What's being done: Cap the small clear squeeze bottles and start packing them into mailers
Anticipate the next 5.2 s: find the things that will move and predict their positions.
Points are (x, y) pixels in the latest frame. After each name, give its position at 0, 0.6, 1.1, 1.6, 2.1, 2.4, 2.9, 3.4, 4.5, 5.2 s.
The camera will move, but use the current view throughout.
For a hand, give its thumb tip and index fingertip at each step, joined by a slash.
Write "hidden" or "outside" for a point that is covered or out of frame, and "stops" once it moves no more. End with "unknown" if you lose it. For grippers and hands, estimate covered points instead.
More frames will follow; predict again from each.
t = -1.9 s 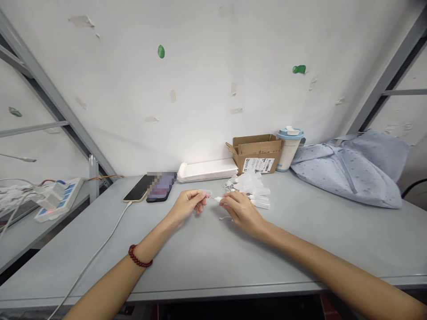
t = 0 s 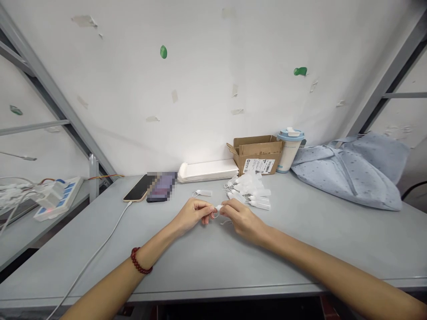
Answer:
small clear squeeze bottle: (220, 208) (219, 204) (219, 202) (219, 205) (216, 205) (203, 197) (208, 197) stops
small clear squeeze bottle: hidden hidden hidden hidden hidden hidden (230, 214) (226, 205) stops
left hand: (217, 207)/(214, 220) (215, 203)/(212, 210) (211, 200)/(209, 207) (215, 206)/(211, 213) (210, 203)/(207, 210) (196, 194)/(191, 200) (198, 193)/(197, 192) (213, 201)/(215, 201) (217, 208)/(217, 215) (217, 208)/(216, 216)
right hand: (234, 214)/(221, 218) (231, 209)/(220, 212) (231, 208)/(220, 210) (231, 210)/(218, 213) (227, 212)/(216, 212) (237, 218)/(226, 215) (241, 216)/(231, 217) (233, 209)/(222, 204) (231, 212)/(220, 206) (231, 212)/(220, 207)

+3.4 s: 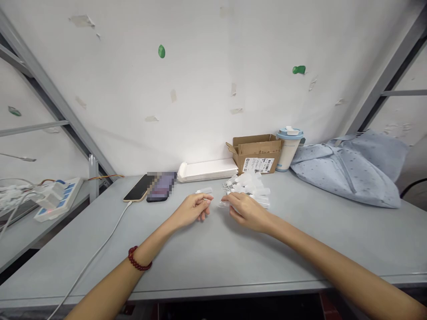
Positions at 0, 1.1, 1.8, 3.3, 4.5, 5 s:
small clear squeeze bottle: (225, 204) (224, 207) (224, 206) (221, 213) (221, 206) (220, 204)
left hand: (213, 200)/(215, 200) (217, 207)/(217, 214) (217, 207)/(216, 214) (219, 212)/(216, 221) (215, 206)/(213, 214) (213, 203)/(210, 212)
right hand: (233, 208)/(222, 203) (231, 211)/(220, 205) (231, 211)/(220, 205) (229, 218)/(216, 212) (225, 208)/(221, 205) (225, 207)/(222, 203)

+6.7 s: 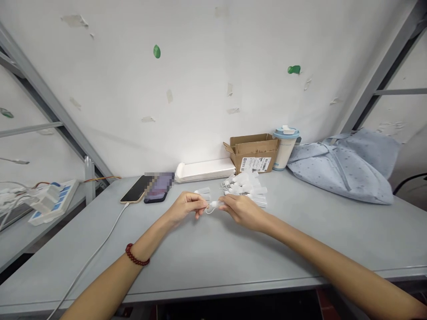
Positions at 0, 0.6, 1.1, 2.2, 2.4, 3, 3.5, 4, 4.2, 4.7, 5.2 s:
small clear squeeze bottle: (206, 196) (206, 196) (206, 196) (199, 188) (198, 187) (198, 187) hidden hidden hidden hidden hidden
small clear squeeze bottle: (217, 204) (218, 206) (206, 203) (199, 192) stops
left hand: (208, 203)/(204, 212) (208, 202)/(207, 212) (200, 205)/(193, 212) (191, 193)/(188, 198) (190, 192)/(188, 197) (187, 191)/(186, 194) (194, 191)/(194, 195) (207, 200)/(207, 204) (208, 200)/(206, 207) (208, 199)/(209, 205) (208, 200)/(209, 206)
right hand: (221, 207)/(220, 206) (222, 208)/(221, 206) (230, 198)/(229, 194) (230, 205)/(229, 206) (230, 205)/(229, 206) (230, 205)/(228, 205) (230, 200)/(226, 200) (229, 198)/(226, 200) (228, 199)/(224, 196) stops

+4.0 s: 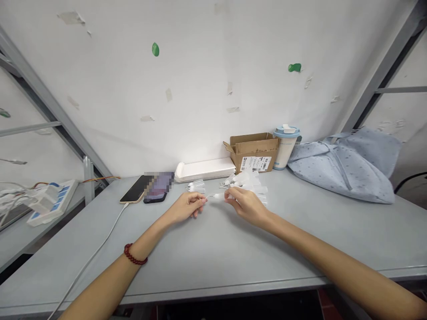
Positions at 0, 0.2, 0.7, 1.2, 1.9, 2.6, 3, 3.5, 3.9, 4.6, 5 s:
small clear squeeze bottle: (222, 196) (220, 197) (219, 199) (219, 199) (218, 203) (218, 204) (217, 201) (217, 203) (203, 194) stops
left hand: (207, 200)/(207, 204) (208, 200)/(206, 207) (208, 199)/(209, 205) (208, 200)/(209, 206) (210, 203)/(208, 212) (211, 206)/(210, 214) (206, 198)/(209, 209) (210, 204)/(208, 212) (197, 197)/(193, 205) (192, 196)/(188, 204) (194, 196)/(192, 203)
right hand: (229, 198)/(226, 199) (228, 199)/(224, 196) (227, 200)/(221, 196) (227, 200)/(221, 196) (226, 204)/(220, 201) (226, 207)/(219, 205) (226, 203)/(220, 201) (225, 206)/(218, 203) (235, 196)/(230, 196) (237, 198)/(233, 200) (235, 196)/(232, 199)

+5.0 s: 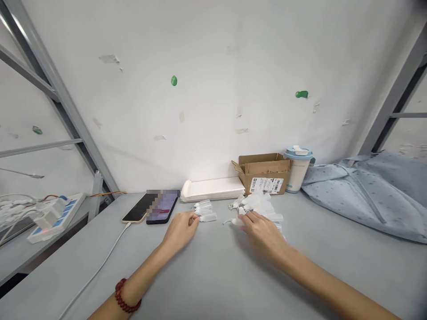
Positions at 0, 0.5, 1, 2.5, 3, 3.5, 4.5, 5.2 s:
small clear squeeze bottle: (238, 222) (232, 223) (230, 223) (228, 228) (228, 231) (227, 237) (228, 237) (228, 233)
left hand: (200, 219)/(198, 228) (214, 218)/(217, 223) (218, 223)/(217, 236) (216, 222)/(215, 235) (217, 225)/(214, 238) (222, 233)/(218, 245) (219, 235)/(217, 245) (217, 233)/(215, 242)
right hand: (245, 223)/(242, 225) (237, 227)/(232, 220) (239, 226)/(232, 221) (236, 231)/(229, 226) (236, 234)/(228, 228) (235, 241)/(226, 236) (236, 240)/(226, 235) (234, 234)/(229, 229)

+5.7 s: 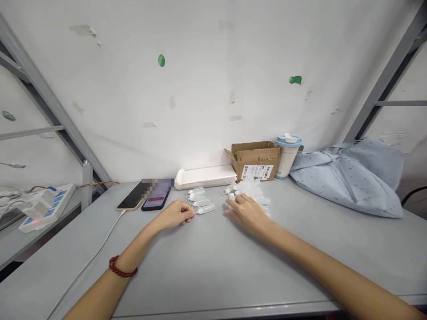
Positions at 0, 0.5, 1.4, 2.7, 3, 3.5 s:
small clear squeeze bottle: hidden (230, 201) (222, 204) (218, 210) stops
left hand: (196, 214)/(189, 222) (193, 211)/(184, 218) (209, 213)/(210, 216) (210, 210)/(204, 217) (210, 211)/(206, 219) (213, 213)/(206, 220)

